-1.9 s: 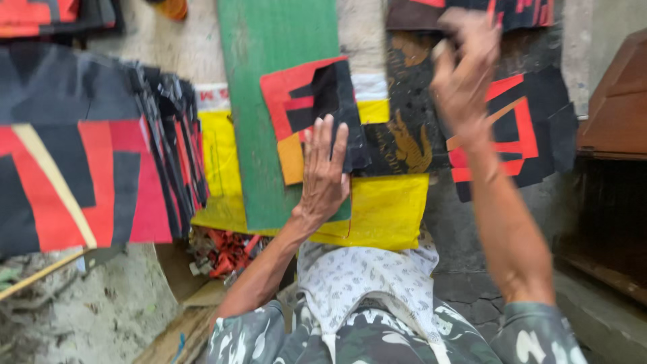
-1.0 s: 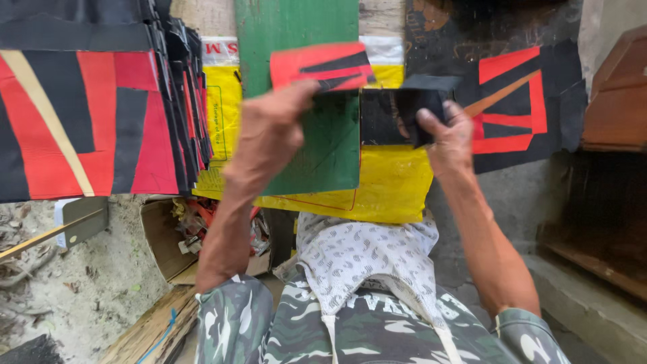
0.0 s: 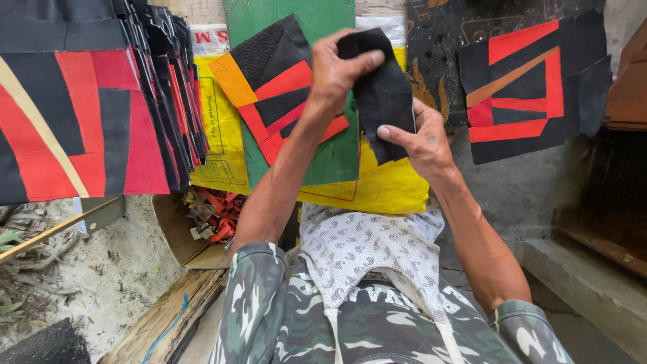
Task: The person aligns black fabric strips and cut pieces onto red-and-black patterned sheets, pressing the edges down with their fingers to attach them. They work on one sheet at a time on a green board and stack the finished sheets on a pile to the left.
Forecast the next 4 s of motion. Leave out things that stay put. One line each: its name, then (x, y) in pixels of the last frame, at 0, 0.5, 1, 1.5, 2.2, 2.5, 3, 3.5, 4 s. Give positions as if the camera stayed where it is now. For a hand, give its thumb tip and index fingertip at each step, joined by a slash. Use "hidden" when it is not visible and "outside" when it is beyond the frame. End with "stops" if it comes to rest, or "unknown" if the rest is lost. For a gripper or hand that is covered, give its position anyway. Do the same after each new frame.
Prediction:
red-and-black patchwork sheet with orange corner: (278, 89) (278, 89) (278, 89) (278, 89) (278, 89) (278, 89) (319, 132) (319, 132) (311, 121)
black fabric strip: (382, 95) (383, 107) (375, 116) (365, 121) (375, 130) (377, 138) (388, 119) (400, 113) (394, 107)
left hand: (381, 57)/(377, 46) (383, 51)/(383, 32) (381, 55)/(375, 41) (365, 51)/(356, 36) (354, 109)/(343, 76) (337, 114)/(326, 88) (314, 156)/(267, 135) (313, 165)/(273, 145) (288, 137)/(259, 113)
right hand: (380, 132)/(381, 107) (381, 157)/(378, 138) (391, 118)/(388, 111) (383, 165)/(383, 150) (391, 137)/(385, 127) (403, 159)/(395, 141) (393, 162)/(394, 128) (393, 171)/(398, 123) (384, 161)/(417, 109)

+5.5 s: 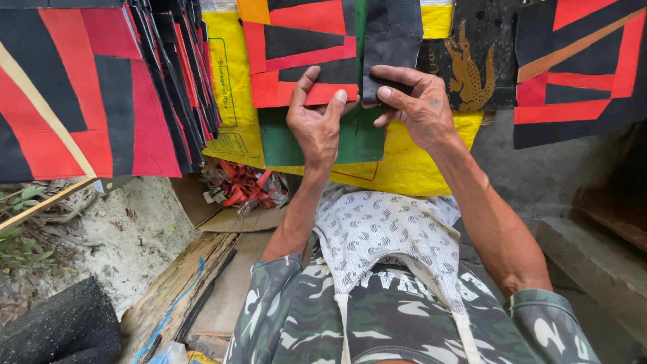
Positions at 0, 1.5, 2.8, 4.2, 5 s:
red-and-black patchwork sheet with orange corner: (300, 32) (307, 26) (303, 38) (261, 26) (251, 23)
black fabric strip: (392, 35) (397, 28) (391, 41) (360, 21) (351, 20)
left hand: (341, 92)/(323, 70) (341, 88)/(332, 66) (358, 104)/(334, 77) (313, 96)/(302, 69) (302, 95)/(289, 67)
right hand: (383, 90)/(376, 70) (409, 93)/(381, 64) (402, 90)/(387, 83) (347, 97)/(345, 79) (340, 90)/(340, 75)

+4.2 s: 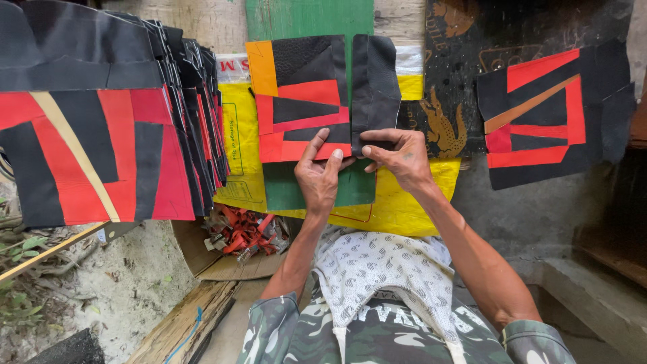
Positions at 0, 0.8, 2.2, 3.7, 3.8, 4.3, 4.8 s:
right hand: (366, 149)/(364, 136) (362, 145)/(361, 133) (360, 151)/(360, 136) (357, 148)/(362, 131) (357, 148)/(362, 129) (357, 149)/(360, 130) (353, 142)/(355, 125)

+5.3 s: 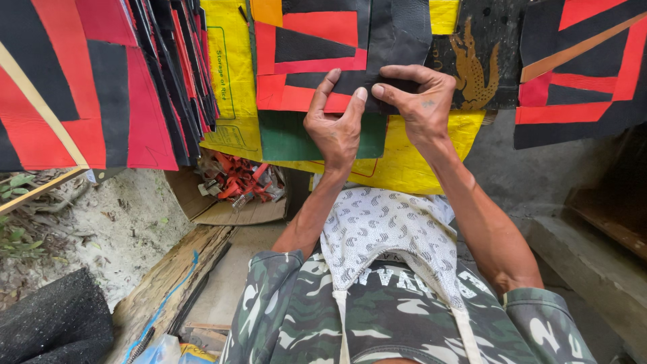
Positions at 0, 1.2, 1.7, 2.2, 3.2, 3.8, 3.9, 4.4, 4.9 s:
red-and-black patchwork sheet with orange corner: (311, 40) (312, 42) (309, 46) (311, 43) (303, 38) (301, 38) stops
black fabric strip: (399, 40) (400, 44) (397, 47) (402, 40) (394, 37) (393, 36) (392, 35) stops
left hand: (361, 91)/(339, 70) (355, 95)/(337, 77) (356, 100)/(336, 74) (364, 71)/(358, 26) (360, 62)/(350, 18) (354, 57)/(346, 20) (353, 56)/(345, 20) (359, 40)/(344, 17) (356, 40)/(341, 15)
right hand: (374, 88)/(383, 71) (376, 76)/(387, 52) (374, 79)/(384, 47) (389, 65)/(398, 29) (378, 59)/(393, 27) (380, 39)/(387, 4) (379, 39)/(388, 6) (374, 36)/(384, 4) (376, 21)/outside

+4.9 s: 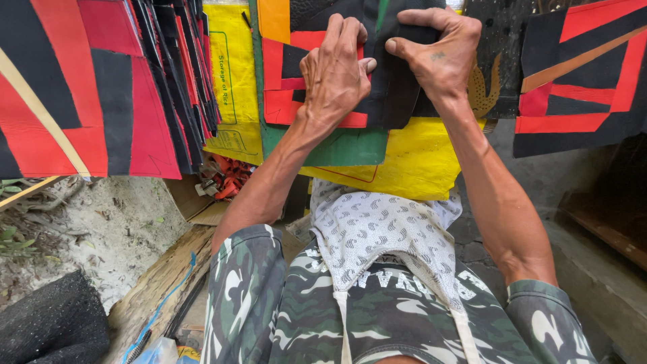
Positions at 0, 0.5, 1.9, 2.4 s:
left hand: (371, 60)/(358, 37) (372, 63)/(360, 37) (375, 45)/(362, 43) (374, 48)/(367, 21)
right hand: (391, 43)/(405, 17) (395, 41)/(408, 16) (397, 37)/(411, 12) (395, 25)/(413, 6)

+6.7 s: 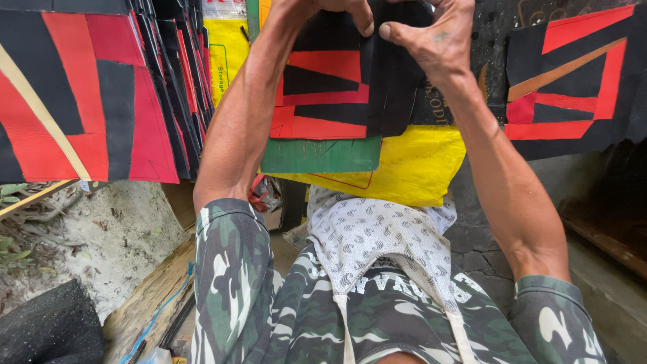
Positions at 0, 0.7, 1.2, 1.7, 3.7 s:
right hand: (384, 27)/(403, 8) (384, 20)/outside (384, 19)/outside (388, 14)/outside (390, 7)/outside

